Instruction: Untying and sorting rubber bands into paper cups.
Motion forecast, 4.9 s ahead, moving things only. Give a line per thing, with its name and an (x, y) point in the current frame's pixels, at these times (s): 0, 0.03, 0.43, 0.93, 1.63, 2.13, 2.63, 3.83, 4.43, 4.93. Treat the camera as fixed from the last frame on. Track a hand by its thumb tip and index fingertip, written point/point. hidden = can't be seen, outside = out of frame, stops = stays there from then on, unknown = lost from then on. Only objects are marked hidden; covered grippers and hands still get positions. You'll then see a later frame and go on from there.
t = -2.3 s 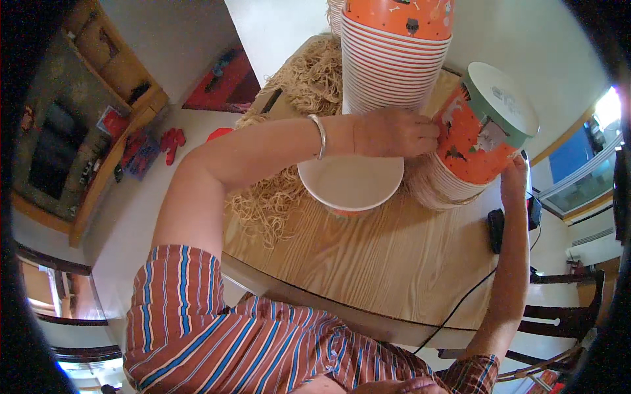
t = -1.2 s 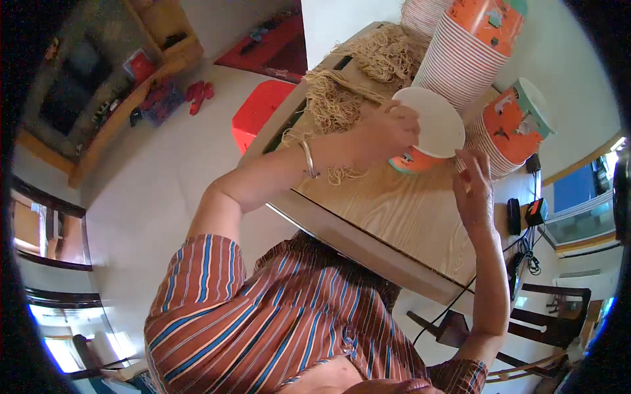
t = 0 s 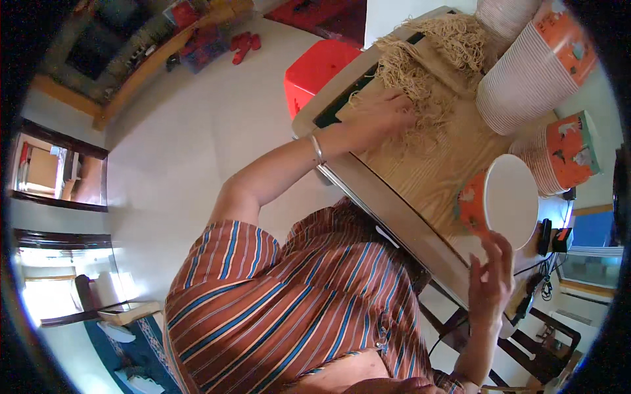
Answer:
orange paper cup with white interior: (501, 202) (501, 202) (506, 206) (512, 212) stops
piece of tan twine: hidden hidden (405, 116) (458, 132) (489, 127) (508, 201) (529, 236) (522, 225) (509, 219) (507, 219)
left hand: (399, 131)/(409, 123) (400, 132)/(412, 123) (397, 119)/(406, 114) (463, 123)/(465, 118) (456, 116)/(457, 109) (508, 171)/(518, 167) (515, 193)/(518, 200) (555, 195)/(556, 188) (531, 187)/(536, 182) (525, 177)/(524, 180)
right hand: (485, 256)/(490, 238) (478, 257)/(482, 238) (478, 247)/(481, 231) (463, 145)/(471, 121) (529, 160)/(524, 152) (547, 198)/(539, 190) (563, 239)/(559, 234) (574, 204)/(574, 185) (537, 197)/(540, 193) (528, 205)/(528, 205)

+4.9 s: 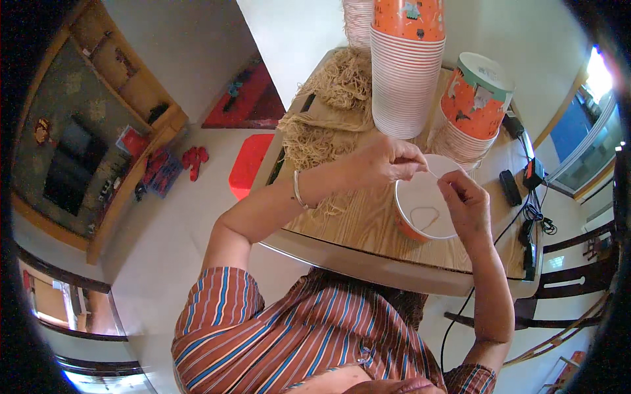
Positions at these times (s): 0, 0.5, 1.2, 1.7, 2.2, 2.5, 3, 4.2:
orange paper cup with white interior: (430, 199) (430, 199) (430, 199) (430, 199) (440, 208) (440, 209) (441, 199) (441, 199)
left hand: (417, 170)/(421, 171) (424, 175)/(429, 167) (424, 183)/(427, 177) (424, 182)/(431, 175) (407, 176)/(409, 170) (402, 186)/(411, 173) (412, 162)/(414, 158) (427, 177)/(425, 179)
right hand: (443, 187)/(444, 186) (428, 179)/(432, 164) (436, 186)/(439, 187) (438, 185)/(441, 188) (434, 188)/(435, 193) (428, 188)/(427, 197) (432, 185)/(432, 191) (436, 182)/(440, 180)

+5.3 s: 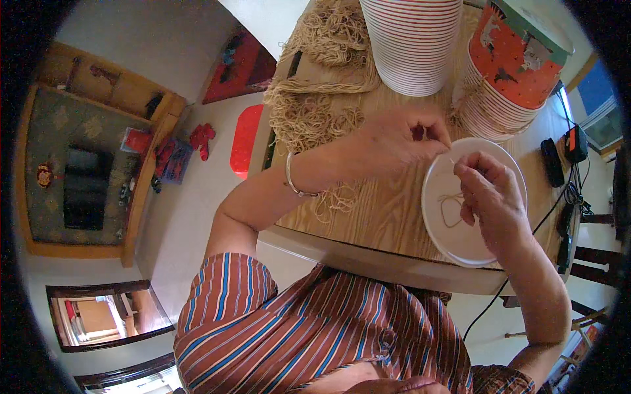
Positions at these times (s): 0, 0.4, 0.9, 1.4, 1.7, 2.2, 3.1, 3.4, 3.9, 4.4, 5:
orange paper cup with white interior: (470, 203) (469, 199) (468, 200) (469, 201) (469, 203) (468, 205) (470, 206) (468, 207) (457, 218) (440, 217) (454, 200)
piece of tan twine: (452, 205) (444, 203) (443, 202) (442, 203) (442, 205) (442, 207) (444, 209) (443, 210) (427, 216) (422, 180) (438, 171)
left hand: (443, 157)/(442, 154) (428, 159)/(436, 148) (426, 165)/(437, 148) (425, 163)/(436, 149) (426, 165)/(436, 151) (424, 170)/(436, 155) (425, 169)/(434, 161) (425, 168)/(430, 163) (431, 172)/(432, 163) (440, 169)/(439, 166) (448, 170)/(449, 163)
right hand: (462, 167)/(459, 174) (453, 167)/(450, 176) (452, 162)/(450, 171) (451, 164)/(448, 172) (448, 166)/(446, 173) (451, 167)/(446, 175) (445, 168)/(441, 174) (443, 168)/(439, 174) (424, 191)/(421, 198) (429, 207)/(418, 181) (444, 191)/(448, 175)

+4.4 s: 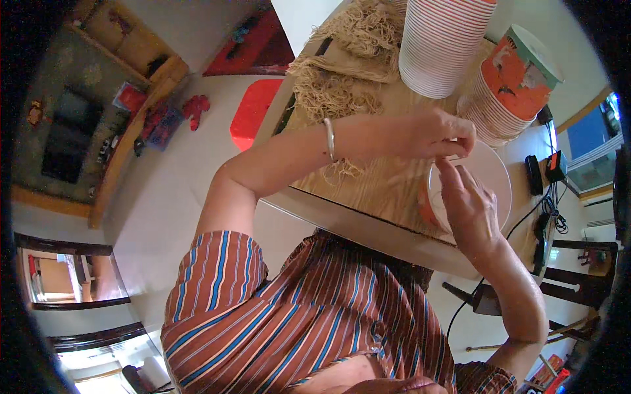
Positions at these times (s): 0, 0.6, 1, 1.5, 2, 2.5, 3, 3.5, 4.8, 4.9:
piece of tan twine: (448, 162) (454, 160) (453, 183) (457, 188) (439, 171) (441, 168) (442, 178) (442, 181) (439, 166) (439, 167)
left hand: (465, 154)/(462, 152) (467, 158)/(466, 154) (444, 177)/(454, 169) (440, 196)/(444, 191) (436, 165)/(435, 161) (436, 166)/(438, 161) (433, 177)/(433, 166) (436, 174)/(438, 164) (435, 163)/(437, 157) (435, 163)/(436, 158)
right hand: (449, 187)/(446, 161) (455, 180)/(459, 168) (454, 163)/(456, 178) (454, 164)/(454, 177) (448, 169)/(446, 177) (444, 172)/(443, 176) (444, 173)/(443, 174) (448, 171)/(452, 172) (442, 167)/(443, 170) (443, 166)/(444, 169)

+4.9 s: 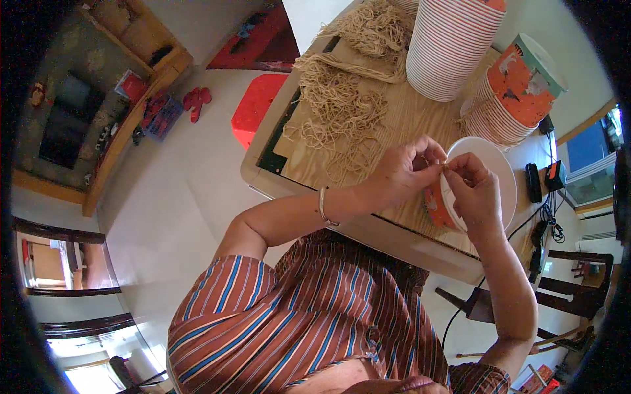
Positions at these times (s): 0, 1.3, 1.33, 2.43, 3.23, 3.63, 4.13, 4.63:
piece of tan twine: (445, 170) (450, 175) stops
right hand: (448, 171)/(449, 173) (457, 167)/(460, 166) (460, 167)/(463, 165) (452, 173)/(453, 175) (456, 168)/(456, 173) (454, 177)/(452, 176) (453, 174)/(455, 175) (457, 166)/(460, 170)

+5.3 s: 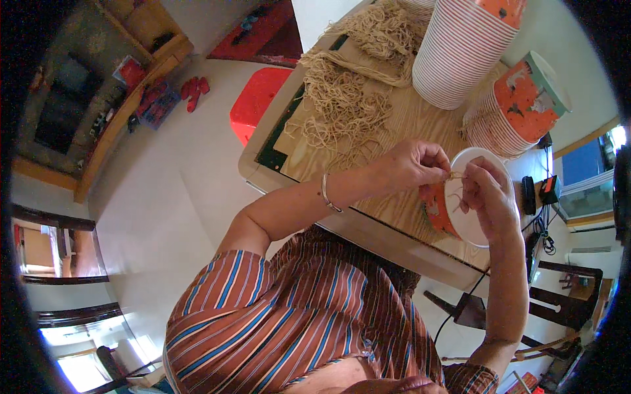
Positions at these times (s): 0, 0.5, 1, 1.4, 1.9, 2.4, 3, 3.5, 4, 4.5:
right hand: (472, 167)/(465, 173) (455, 179)/(457, 178) (470, 172)/(467, 178) (456, 177)/(459, 181) (475, 165)/(470, 178) (461, 178)/(456, 187) (458, 164)/(453, 192) (464, 174)/(459, 190) (459, 175)/(456, 188) (455, 176)/(453, 187)

